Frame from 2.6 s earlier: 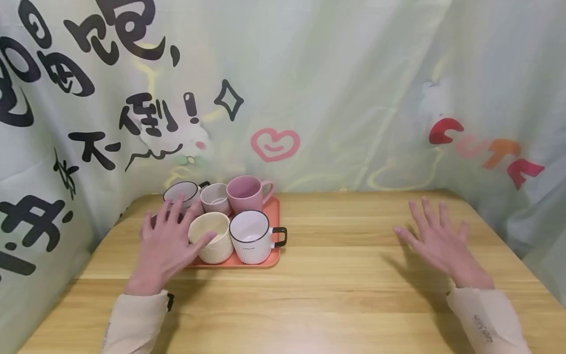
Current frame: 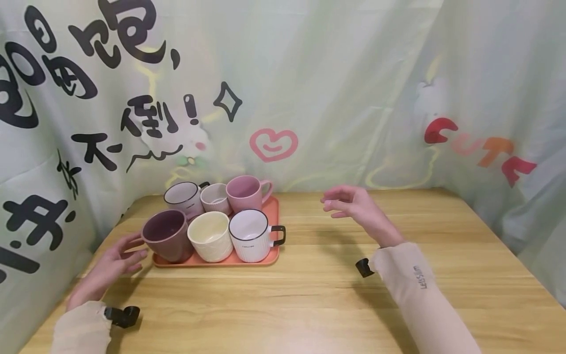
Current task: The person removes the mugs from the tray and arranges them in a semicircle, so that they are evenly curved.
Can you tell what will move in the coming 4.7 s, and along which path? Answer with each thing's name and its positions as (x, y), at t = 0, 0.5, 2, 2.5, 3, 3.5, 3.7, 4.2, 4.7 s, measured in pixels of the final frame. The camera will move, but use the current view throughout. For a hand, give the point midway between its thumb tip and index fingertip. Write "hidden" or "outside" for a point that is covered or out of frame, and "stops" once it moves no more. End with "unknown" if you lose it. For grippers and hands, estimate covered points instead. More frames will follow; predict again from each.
white ribbed mug with black rim and handle: (250, 236) (250, 236) (250, 236) (250, 236) (251, 236) (257, 229) (264, 226) (282, 221) (294, 223)
left hand: (148, 243) (151, 246) (161, 254) stops
right hand: (330, 200) (317, 203) (281, 225) (277, 228) (274, 231) (282, 222) (289, 219) (308, 216) (322, 219)

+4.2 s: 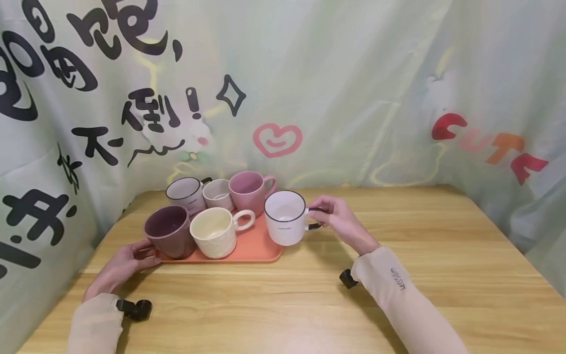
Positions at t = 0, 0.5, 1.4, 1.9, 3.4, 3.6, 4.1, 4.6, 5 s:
white ribbed mug with black rim and handle: (286, 218) (298, 221) (307, 229) (311, 231) stops
right hand: (313, 213) (327, 216) (334, 226) (340, 231) (342, 237) (342, 237) (342, 231) (340, 198) (324, 189)

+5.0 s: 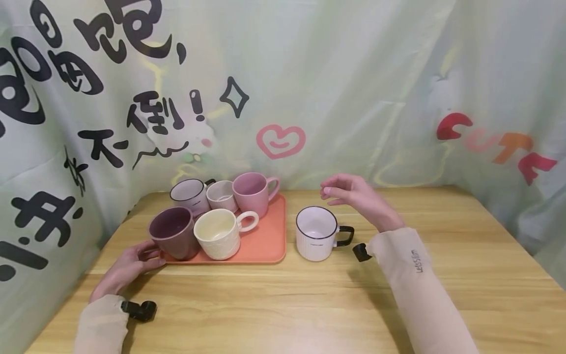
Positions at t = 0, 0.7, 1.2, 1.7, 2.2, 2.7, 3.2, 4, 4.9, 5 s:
cream textured mug: (218, 234) (218, 234) (218, 234) (218, 234) (218, 234) (218, 234) (217, 234) (217, 233) (218, 222) (218, 220)
right hand: (327, 190) (288, 185) (269, 190) (254, 202) (249, 207) (249, 206) (243, 219) (242, 229) (245, 216) (245, 213)

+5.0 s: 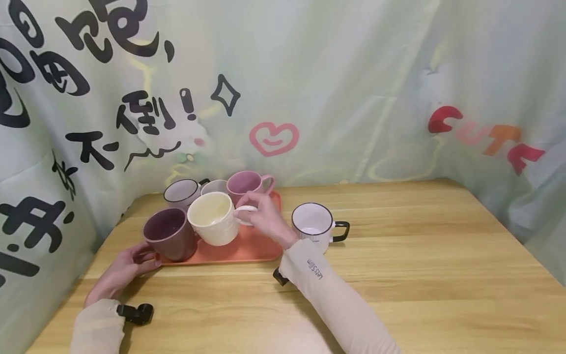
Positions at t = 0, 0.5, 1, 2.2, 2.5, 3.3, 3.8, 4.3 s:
cream textured mug: (213, 219) (221, 207) (238, 192) (287, 173) (297, 174) (315, 177) (322, 183) (325, 190)
right hand: (240, 212) (248, 201) (265, 185) (316, 170) (326, 171) (343, 177) (350, 184) (352, 191)

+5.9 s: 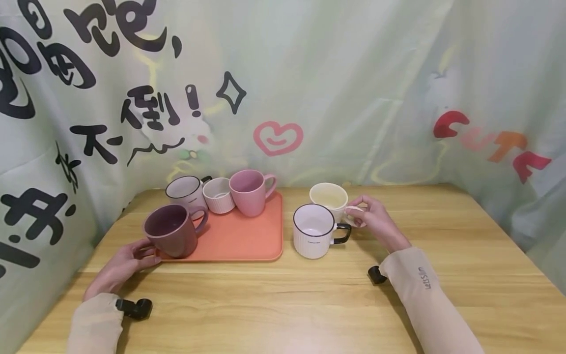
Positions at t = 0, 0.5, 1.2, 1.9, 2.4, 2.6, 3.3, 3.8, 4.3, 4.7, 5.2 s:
right hand: (352, 211) (351, 213) (364, 175) (334, 166) (302, 166) (291, 168) (247, 188) (229, 203) (217, 206) (209, 207) (200, 209)

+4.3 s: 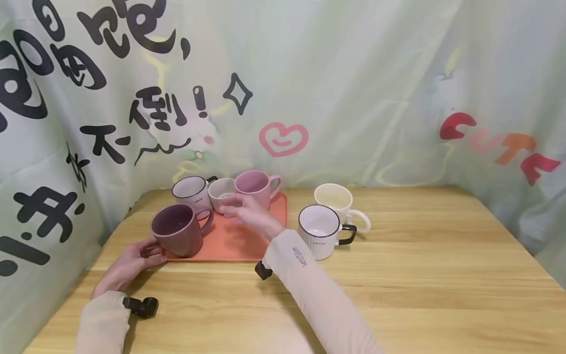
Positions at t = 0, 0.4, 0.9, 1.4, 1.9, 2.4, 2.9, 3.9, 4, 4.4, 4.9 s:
dark purple mug: (177, 230) (177, 230) (176, 230) (177, 231) (179, 229) (184, 215) (197, 207) (234, 181) (237, 178) (251, 172) (278, 163)
right hand: (222, 206) (215, 207) (206, 208) (202, 224) (202, 225) (209, 213) (222, 203) (260, 176) (265, 173) (280, 167) (306, 158)

